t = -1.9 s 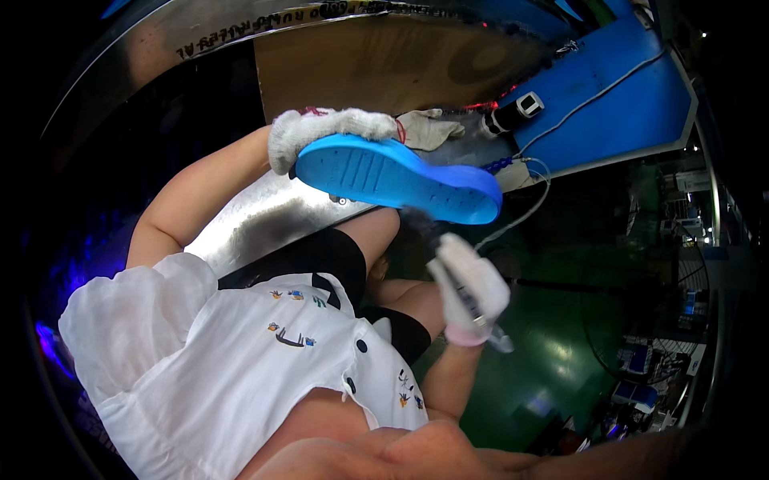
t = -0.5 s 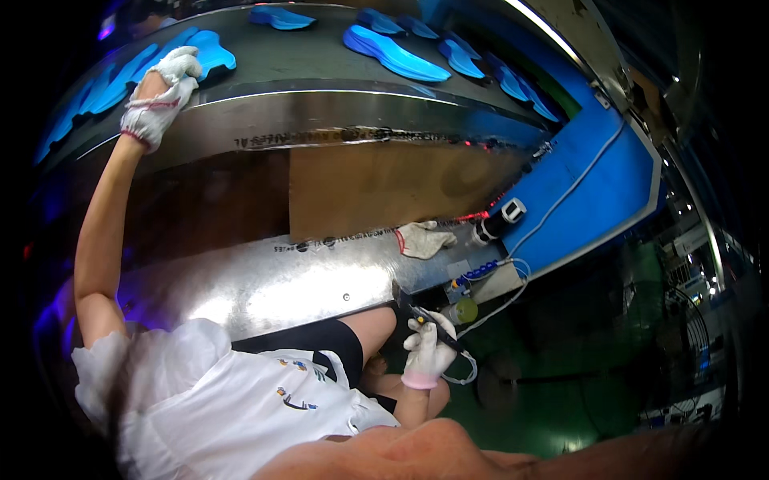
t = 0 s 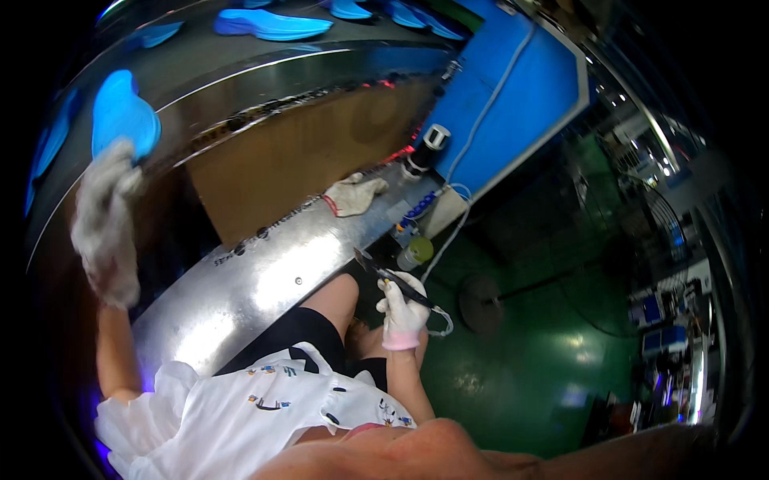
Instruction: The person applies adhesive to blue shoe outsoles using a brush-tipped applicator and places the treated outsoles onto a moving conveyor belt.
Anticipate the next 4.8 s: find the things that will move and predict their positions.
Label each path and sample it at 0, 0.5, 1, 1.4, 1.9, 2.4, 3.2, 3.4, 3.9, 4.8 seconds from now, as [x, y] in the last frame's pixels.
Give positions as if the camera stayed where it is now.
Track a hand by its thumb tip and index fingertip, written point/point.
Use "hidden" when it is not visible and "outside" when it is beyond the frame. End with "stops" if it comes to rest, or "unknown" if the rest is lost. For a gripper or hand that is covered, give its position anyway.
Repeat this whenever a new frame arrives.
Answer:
blue shoe outsole: [124, 116] [281, 275] [303, 267] [316, 256] [319, 251] [320, 241] [331, 242] [333, 247] [344, 279] [330, 265]
black adhesive brush applicator with hose: [399, 283] [406, 280] [370, 274] [360, 284] [320, 310] [327, 313] [350, 299] [346, 313] [323, 346] [352, 337]
left hand: [126, 187]/[130, 161] [267, 303]/[272, 296] [267, 260]/[319, 273] [268, 253]/[323, 257] [271, 256]/[333, 255] [274, 240]/[334, 241] [271, 229]/[332, 230] [278, 219]/[337, 233] [322, 231]/[338, 254] [310, 220]/[328, 235]
right hand: [388, 283]/[394, 273] [405, 277]/[406, 272] [368, 270]/[370, 265] [340, 281]/[343, 275] [316, 308]/[321, 292] [318, 312]/[323, 302] [337, 300]/[347, 289] [327, 319]/[332, 303] [318, 344]/[306, 328] [340, 334]/[336, 322]

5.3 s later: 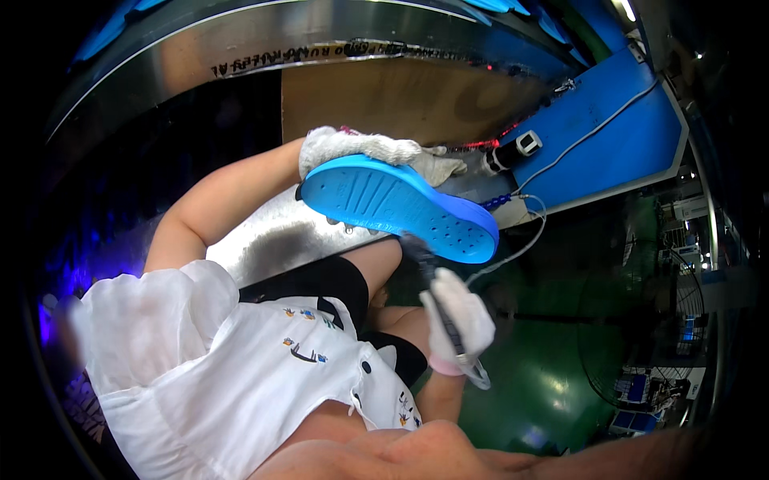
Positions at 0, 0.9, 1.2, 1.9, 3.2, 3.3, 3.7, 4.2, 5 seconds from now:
blue shoe outsole: [400, 208] outside outside outside hidden hidden hidden hidden hidden
blue shoe outsole: hidden hidden outside [354, 222] [400, 209] [406, 211] [405, 199] [423, 209] [419, 238]
black adhesive brush applicator with hose: [440, 301] [425, 274] [417, 271] [468, 282] [426, 257] [449, 250] [379, 284] [408, 270] [409, 287]
left hand: [384, 172]/[408, 171] outside outside [329, 259]/[330, 241] [354, 204]/[405, 223] [355, 202]/[410, 225] [359, 188]/[412, 220] [376, 167]/[415, 211] [405, 208]/[415, 228]
right hand: [426, 290]/[434, 280] [414, 281]/[426, 263] [409, 278]/[420, 260] [460, 280]/[468, 273] [413, 250]/[423, 241] [420, 248]/[432, 242] [367, 274]/[378, 265] [393, 267]/[405, 255] [393, 286]/[400, 271]

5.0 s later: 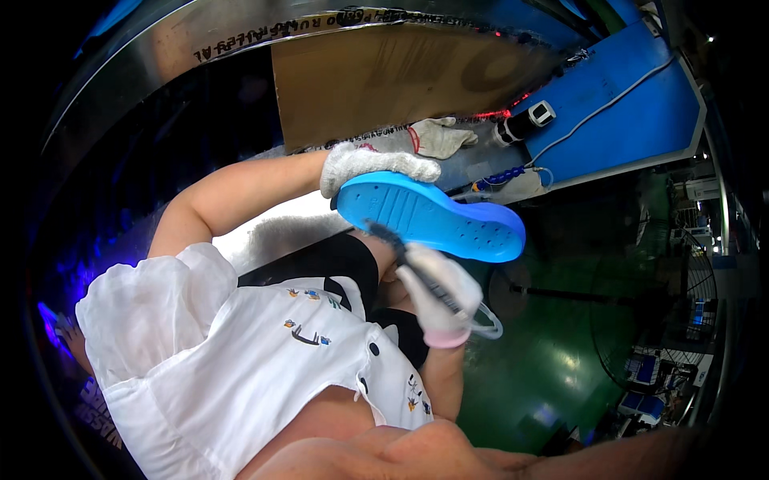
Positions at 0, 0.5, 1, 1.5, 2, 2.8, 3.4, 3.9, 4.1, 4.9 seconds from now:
blue shoe outsole: [430, 217] [417, 207] [415, 202] [411, 193] [436, 187] [429, 207] [411, 168] [407, 153] [421, 177] [411, 193]
black adhesive brush applicator with hose: [419, 270] [405, 287] [426, 278] [459, 274] [506, 277] [516, 249] [497, 268] [503, 275] [490, 256] [455, 217]
left hand: [415, 185]/[426, 206] [384, 171]/[403, 168] [405, 171]/[426, 183] [381, 151]/[405, 155] [402, 163]/[420, 193] [406, 227]/[428, 225] [394, 196]/[426, 202] [387, 221]/[405, 202] [389, 222]/[415, 212] [359, 174]/[422, 210]
right hand: [403, 268]/[411, 254] [404, 280]/[404, 267] [413, 277]/[419, 262] [438, 273]/[448, 260] [489, 270]/[505, 260] [499, 238]/[510, 231] [482, 261]/[494, 252] [483, 270]/[495, 259] [478, 243]/[490, 237] [449, 223]/[464, 212]

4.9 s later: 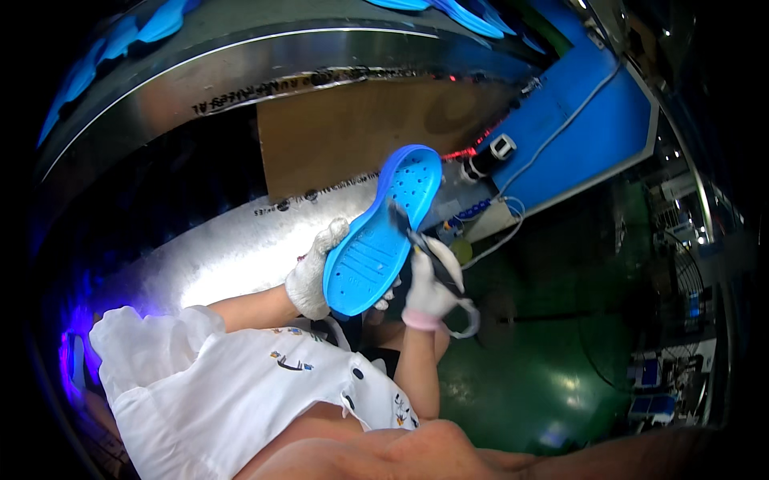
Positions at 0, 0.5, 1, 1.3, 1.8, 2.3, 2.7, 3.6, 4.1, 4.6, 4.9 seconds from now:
blue shoe outsole: [383, 230] outside outside stops
blue shoe outsole: [166, 19] [166, 19] [167, 8] [294, 77] [342, 229] [381, 251] [389, 245] [395, 227] [397, 257] [387, 260] [384, 252]
black adhesive brush applicator with hose: [425, 250] [429, 266] [416, 264] [442, 274] [447, 270] [419, 249] [397, 260] [392, 285] [388, 295] [374, 320] [380, 319]
left hand: [336, 215]/[394, 245] outside [168, 38]/[165, 26] [258, 183]/[261, 168] [299, 222]/[323, 234] [342, 227]/[387, 249] [342, 226]/[387, 245] [349, 194]/[406, 217] [384, 199]/[400, 235] [389, 215]/[409, 226] [378, 204]/[404, 216]
right hand: [421, 255]/[433, 244] [424, 269]/[431, 254] [413, 267]/[423, 256] [436, 269]/[444, 264] [447, 268]/[447, 262] [400, 243]/[410, 240] [388, 254]/[400, 250] [378, 283]/[387, 278] [368, 296]/[370, 279] [372, 312]/[372, 298] [376, 312]/[379, 297]

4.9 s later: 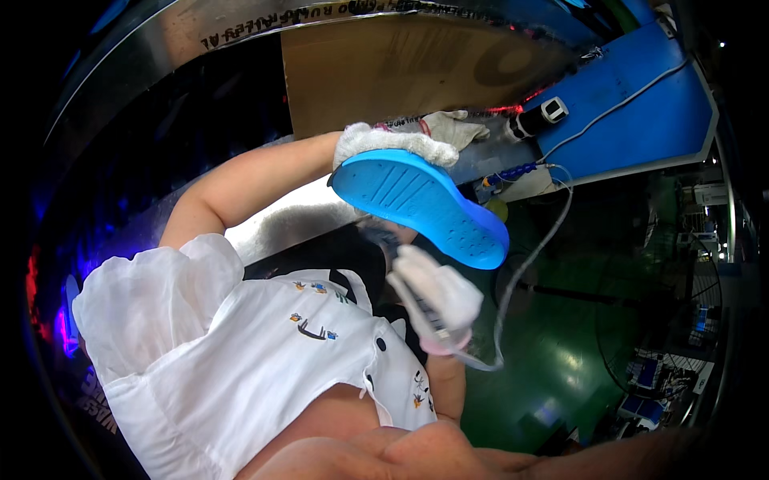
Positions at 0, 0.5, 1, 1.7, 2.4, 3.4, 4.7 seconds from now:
blue shoe outsole: [419, 206] [415, 190] [409, 149] outside outside hidden hidden
blue shoe outsole: hidden hidden hidden hidden [325, 49] [416, 193] [433, 170]
black adhesive brush applicator with hose: [408, 282] [416, 280] [444, 287] [453, 252] [475, 245] [463, 203] [427, 234]
left hand: [418, 153]/[445, 168] [401, 127]/[429, 144] [379, 86]/[425, 133] outside [306, 188]/[316, 168] [378, 173]/[420, 200] [387, 137]/[443, 166]
right hand: [404, 274]/[411, 259] [420, 272]/[423, 260] [435, 277]/[447, 270] [437, 252]/[450, 240] [464, 240]/[474, 231] [443, 198]/[448, 198] [410, 237]/[423, 229]

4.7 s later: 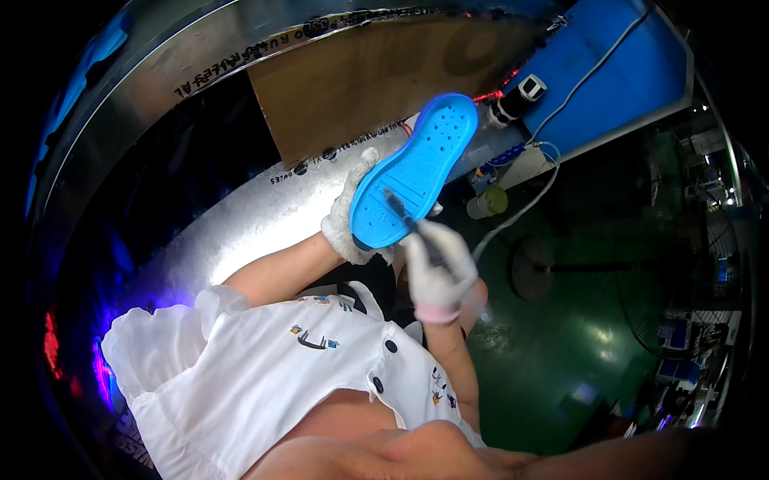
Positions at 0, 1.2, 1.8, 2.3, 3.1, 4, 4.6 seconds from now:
blue shoe outsole: [413, 172] [418, 214] [402, 207] [407, 198] [384, 175] outside hidden
black adhesive brush applicator with hose: [419, 235] [397, 270] [404, 285] [430, 275] [472, 265] [447, 239] [482, 251]
left hand: [366, 148]/[427, 165] [409, 169]/[421, 201] [398, 168]/[432, 198] [391, 155]/[409, 177] [343, 141]/[377, 152] [126, 41]/[117, 31] [358, 244]/[356, 229]
right hand: [404, 241]/[414, 231] [397, 277]/[394, 260] [404, 283]/[402, 268] [420, 276]/[420, 259] [452, 262]/[461, 250] [441, 243]/[444, 227] [477, 249]/[484, 242]

